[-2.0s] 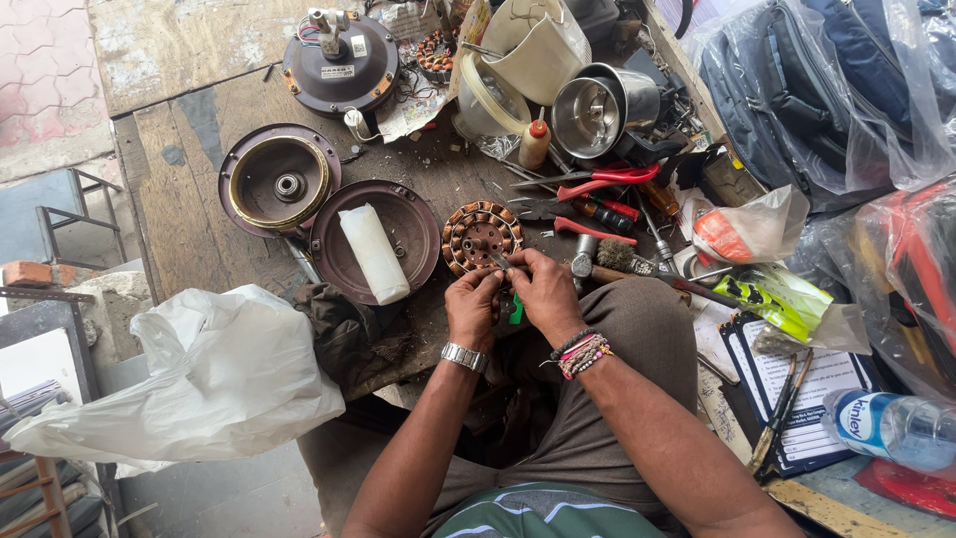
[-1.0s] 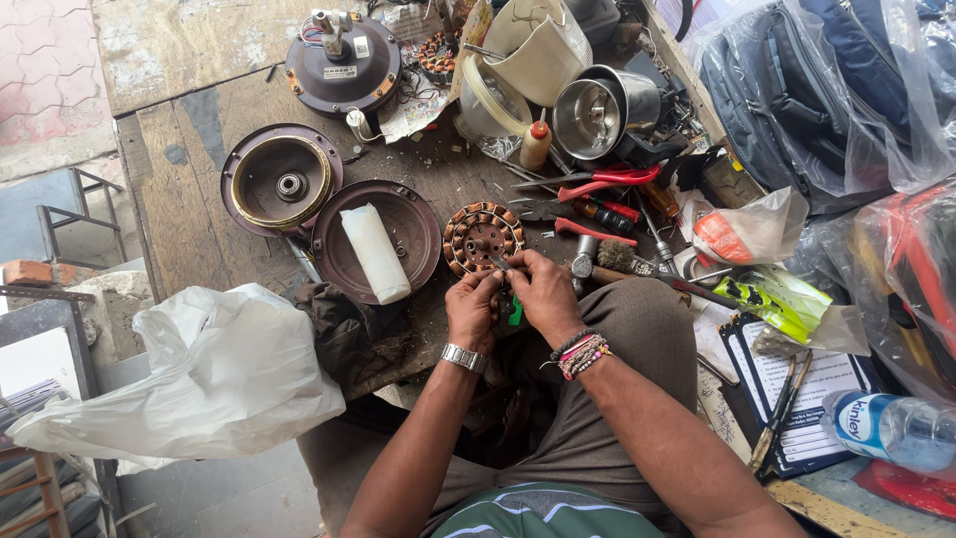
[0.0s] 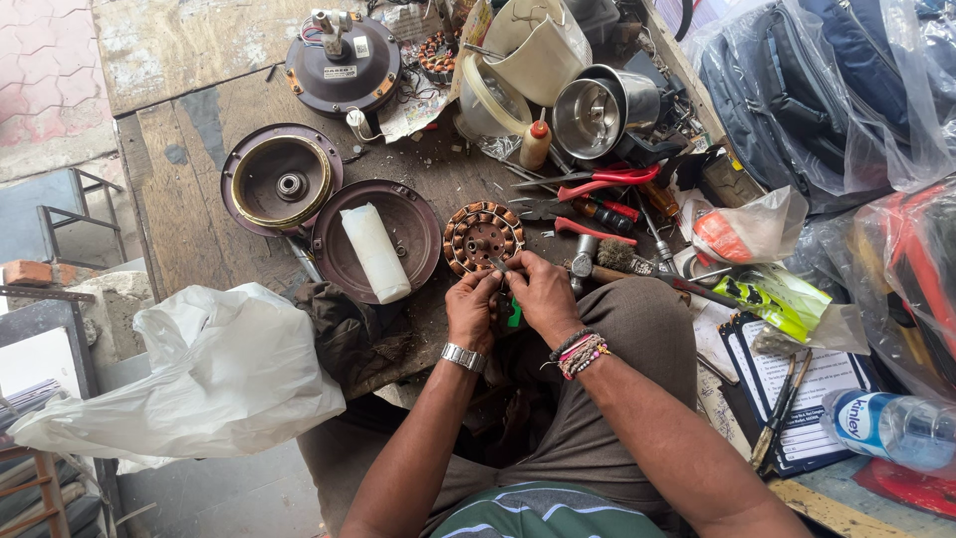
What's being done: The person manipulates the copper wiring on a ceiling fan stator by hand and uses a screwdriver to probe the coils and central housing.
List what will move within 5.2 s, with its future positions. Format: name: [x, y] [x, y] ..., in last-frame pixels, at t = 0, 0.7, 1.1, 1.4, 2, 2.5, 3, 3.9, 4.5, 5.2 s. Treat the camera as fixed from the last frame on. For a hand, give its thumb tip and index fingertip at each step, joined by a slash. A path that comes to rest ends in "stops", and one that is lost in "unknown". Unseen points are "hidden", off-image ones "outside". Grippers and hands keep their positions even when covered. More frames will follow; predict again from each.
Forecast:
small green-handled knife: [514, 296] [517, 295] [514, 297] [513, 299] [519, 291] [530, 277] [540, 267] [549, 220] hidden hidden
left hand: [496, 274]/[498, 272] [497, 273]/[498, 272] [495, 275]/[498, 273] [494, 276]/[498, 273] [490, 278]/[493, 277] [486, 281]/[489, 281] [438, 304]/[426, 293] [520, 281]/[507, 254] [477, 239]/[470, 230] [470, 229]/[463, 224]
right hand: [509, 273]/[510, 265] [511, 272]/[513, 264] [509, 277]/[510, 271] [508, 278]/[506, 272] [515, 269]/[515, 260] [535, 246]/[536, 241] [549, 239]/[547, 232] [552, 190]/[547, 182] [535, 274]/[542, 268] [530, 273]/[537, 266]

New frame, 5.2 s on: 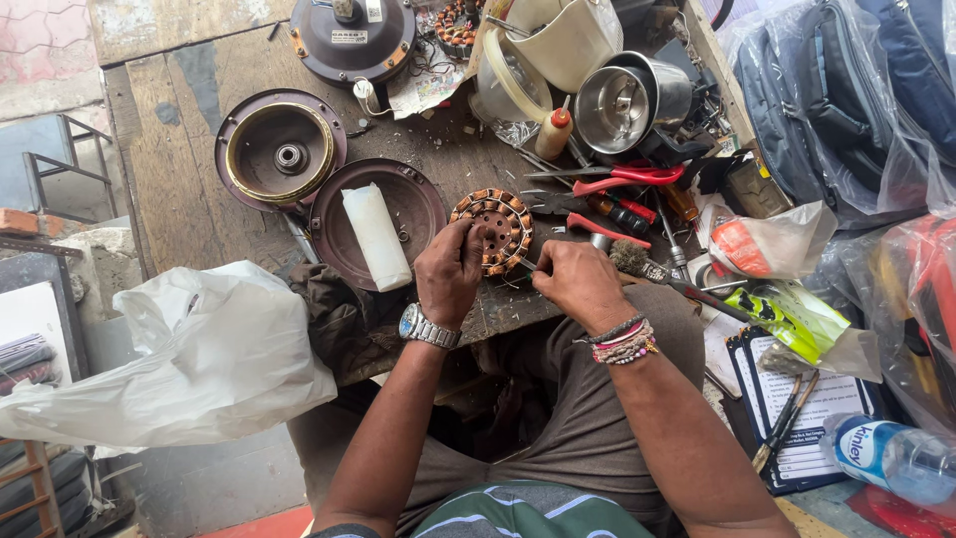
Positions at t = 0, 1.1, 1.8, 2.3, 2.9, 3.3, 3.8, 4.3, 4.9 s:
round copper-wound fan stator: [491, 230] [493, 229] [493, 233] [493, 233] [497, 222] [500, 218] [507, 223] [512, 223] [517, 231]
green-handled screwdriver: [536, 269] [531, 267] [559, 231] stops
left hand: [480, 229]/[472, 222] [481, 232]/[472, 222] [476, 241]/[465, 223] [505, 294]/[486, 269] [501, 272]/[490, 230] [495, 260]/[493, 228] [490, 207]/[483, 195] [478, 202]/[477, 199] [485, 213]/[482, 207]
right hand: [539, 276]/[546, 269] [532, 274]/[541, 270] [545, 244]/[560, 245] [553, 216]/[564, 222] [553, 212]/[563, 217] [562, 200]/[573, 203] [574, 189]/[580, 188] [573, 194]/[577, 181] [581, 190]/[585, 178]

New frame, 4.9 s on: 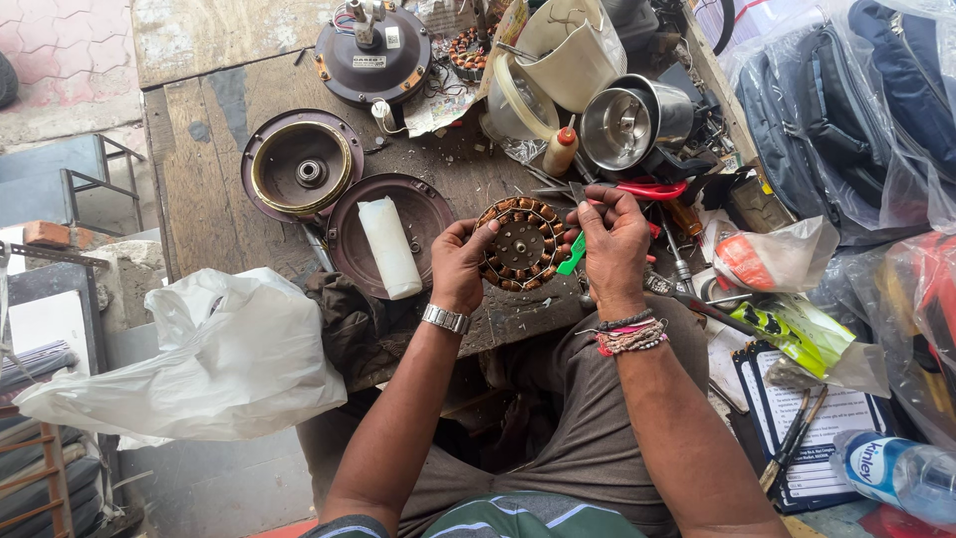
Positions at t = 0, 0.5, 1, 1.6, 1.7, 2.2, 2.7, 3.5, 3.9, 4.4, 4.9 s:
round copper-wound fan stator: [521, 244] [521, 244] [520, 245] [521, 249] [518, 238] [517, 275] [512, 279] [511, 284] stops
left hand: [491, 226]/[488, 221] [488, 227]/[487, 224] [488, 226]/[486, 223] [492, 232]/[489, 225] [502, 242]/[493, 226] [512, 317]/[518, 296] [515, 328]/[517, 280] [542, 333]/[508, 284] [536, 335]/[519, 289] [522, 341]/[528, 297] [523, 338]/[517, 295]

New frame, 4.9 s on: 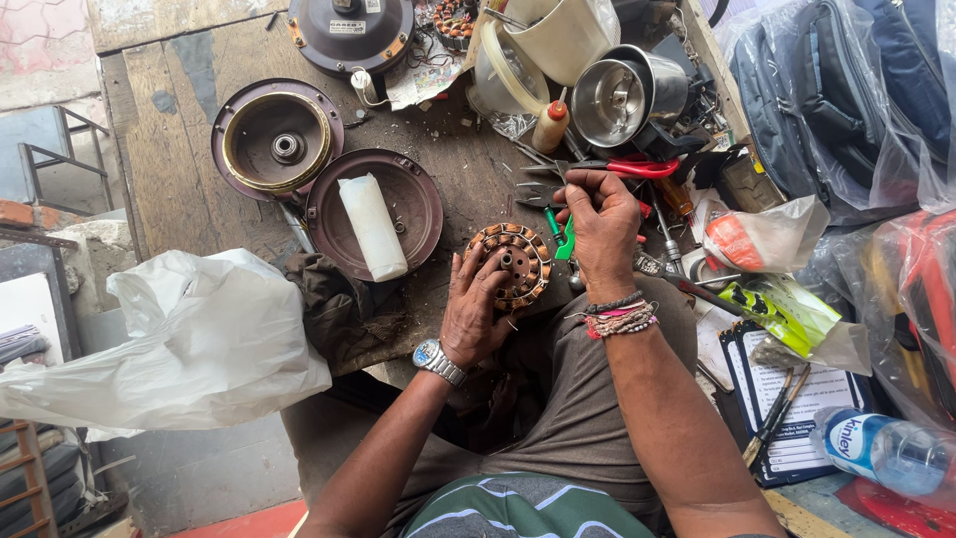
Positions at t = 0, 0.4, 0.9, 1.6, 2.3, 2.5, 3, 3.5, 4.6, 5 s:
round copper-wound fan stator: [508, 265] [502, 263] [502, 263] [505, 254] [489, 193] [491, 213] [509, 234] stops
small green-handled knife: [569, 230] [569, 231] [568, 231] [569, 228] [570, 225] [566, 225] [560, 227] [535, 249] [522, 253] [522, 252]
left hand: [513, 316]/[507, 272] [516, 310]/[491, 276] [513, 312]/[512, 289] [519, 295]/[528, 278] [492, 212]/[480, 180] [479, 195]/[475, 175] [480, 206]/[484, 192] [495, 219]/[496, 202] stops
right hand: [568, 185]/[567, 177] [569, 185]/[568, 178] [567, 185]/[566, 177] [569, 183]/[568, 175] [571, 179]/[570, 172] [567, 179]/[564, 173] [556, 184]/[559, 170] [533, 209]/[533, 203] [522, 224]/[520, 212] [521, 224]/[520, 215]

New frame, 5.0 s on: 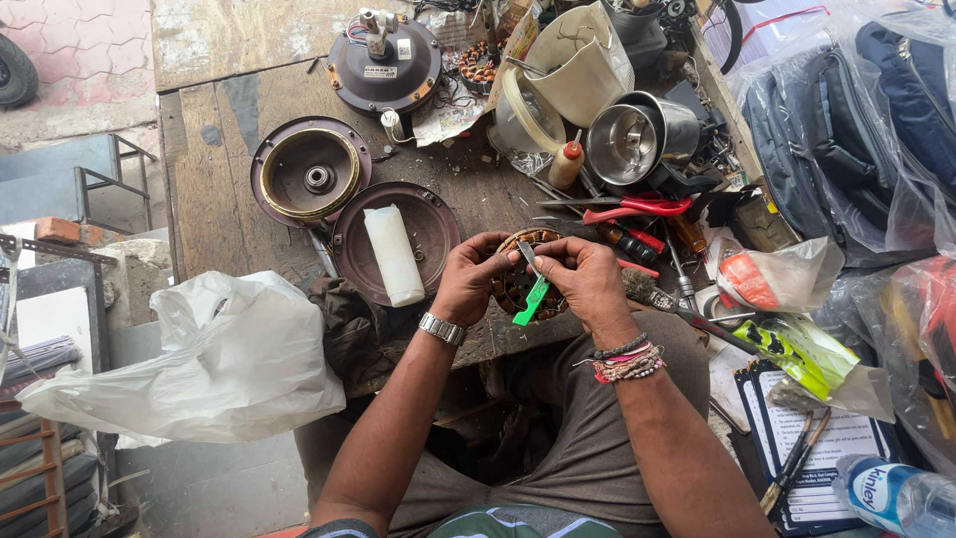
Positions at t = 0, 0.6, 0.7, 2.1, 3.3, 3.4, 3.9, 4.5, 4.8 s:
small green-handled knife: [538, 288] [538, 287] [537, 287] [540, 286] [537, 287] [540, 285] [559, 265] [552, 268] [552, 270]
left hand: [511, 255]/[513, 237] [511, 257]/[512, 239] [513, 258]/[513, 240] [508, 255]/[508, 238] [509, 257]/[510, 238] [508, 256]/[509, 237] [505, 251]/[505, 231] [499, 255]/[501, 219] [496, 261]/[513, 231]
right hand: [537, 262]/[536, 253] [537, 259]/[536, 251] [536, 260]/[535, 252] [539, 260]/[534, 249] [537, 259]/[530, 249] [542, 255]/[533, 245] [542, 247]/[555, 232] stops

